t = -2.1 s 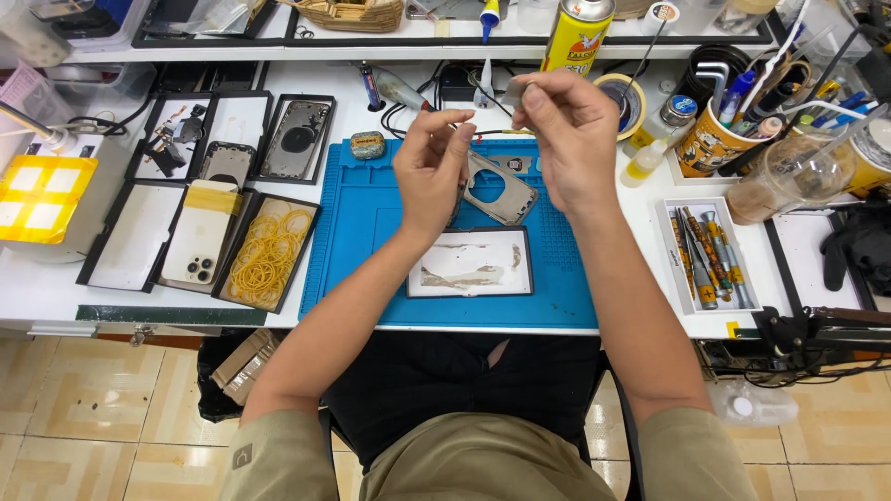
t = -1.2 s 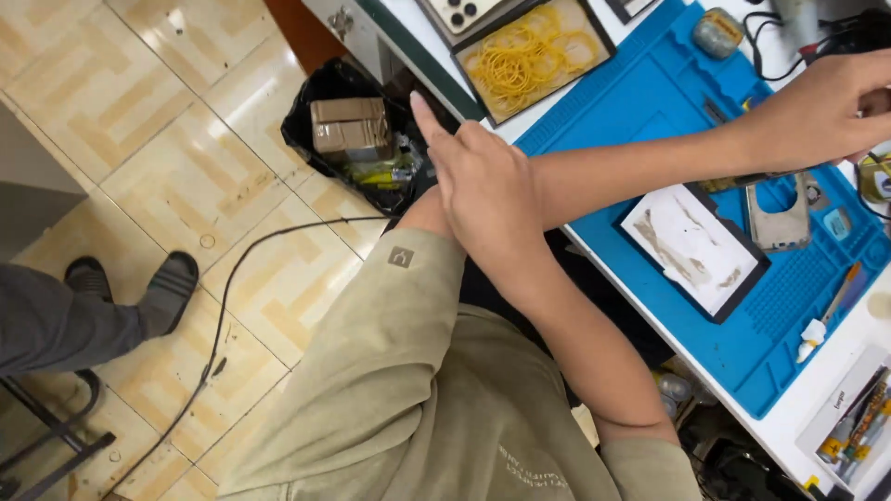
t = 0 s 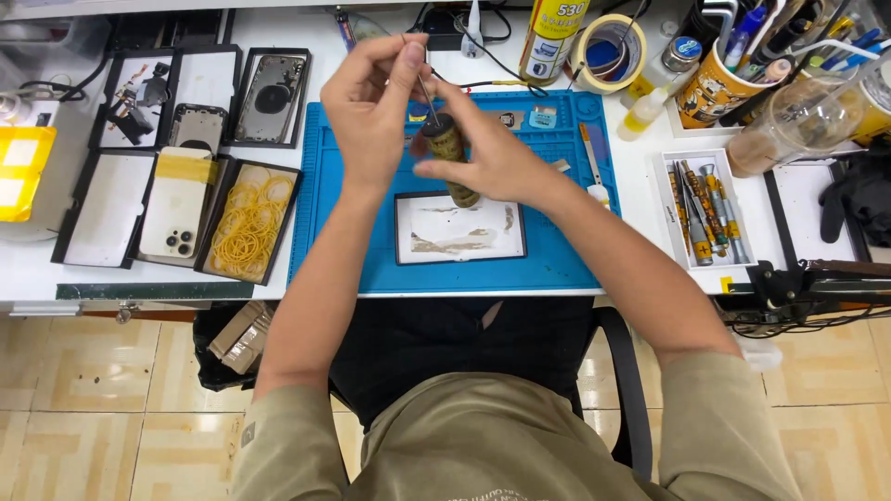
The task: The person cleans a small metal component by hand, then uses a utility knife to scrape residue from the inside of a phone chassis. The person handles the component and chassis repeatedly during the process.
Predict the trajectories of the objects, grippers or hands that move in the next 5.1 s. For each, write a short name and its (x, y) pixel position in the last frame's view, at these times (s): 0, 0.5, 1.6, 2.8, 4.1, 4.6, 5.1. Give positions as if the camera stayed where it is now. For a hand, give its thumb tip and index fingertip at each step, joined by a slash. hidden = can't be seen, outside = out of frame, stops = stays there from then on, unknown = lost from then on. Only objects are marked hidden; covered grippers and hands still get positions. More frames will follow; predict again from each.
metal phone chassis with round cutout: (470, 140) (459, 135) (407, 90) (430, 121) (434, 120) (431, 120) (425, 112)
black and gold cylindrical scraping tool with thin metal tip: (450, 157) hidden (550, 132) (485, 151) (480, 159) (475, 161) (473, 165)
left hand: (413, 50)/(421, 39) (363, 32)/(380, 44) (315, 34)/outside (380, 43)/(455, 31) (384, 40)/(457, 29) (376, 40)/(449, 25) (365, 34)/(440, 18)
right hand: (417, 156)/(420, 77) (468, 184)/(484, 147) (547, 65)/(579, 50) (459, 157)/(431, 93) (455, 161)/(431, 92) (450, 167)/(423, 101) (448, 173)/(421, 108)

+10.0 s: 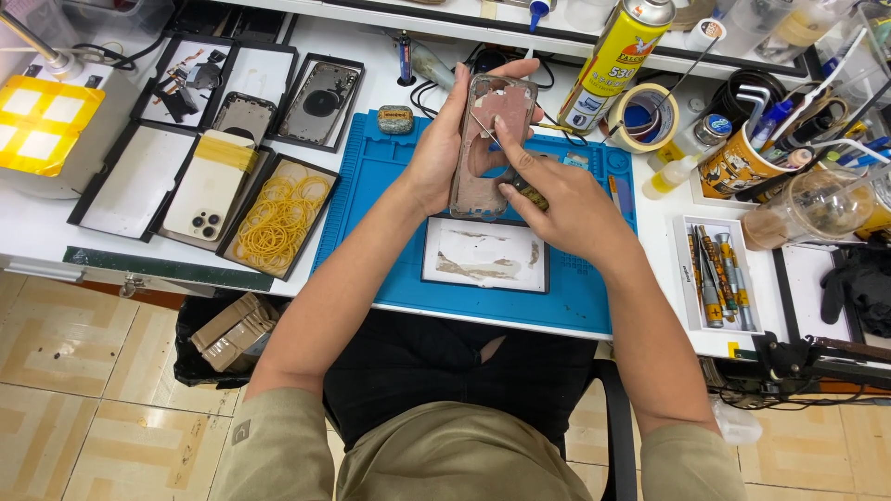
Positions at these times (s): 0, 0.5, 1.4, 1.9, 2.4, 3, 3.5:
metal phone chassis with round cutout: (494, 147) (497, 149) (498, 150) (498, 147) (430, 119) (586, 247) (615, 284)
black and gold cylindrical scraping tool with thin metal tip: (529, 192) (532, 188) (533, 190) (529, 190) (588, 193) (615, 314) (636, 347)
left hand: (464, 72)/(531, 67) (468, 73)/(536, 69) (471, 74)/(538, 71) (467, 75)/(535, 69) (364, 83)/(372, 29) (437, 197)/(486, 182) (454, 185)/(496, 189)
right hand: (503, 192)/(498, 126) (506, 188)/(505, 119) (507, 190)/(504, 123) (504, 190)/(503, 120) (530, 196)/(563, 167) (583, 306)/(592, 281) (621, 334)/(615, 314)

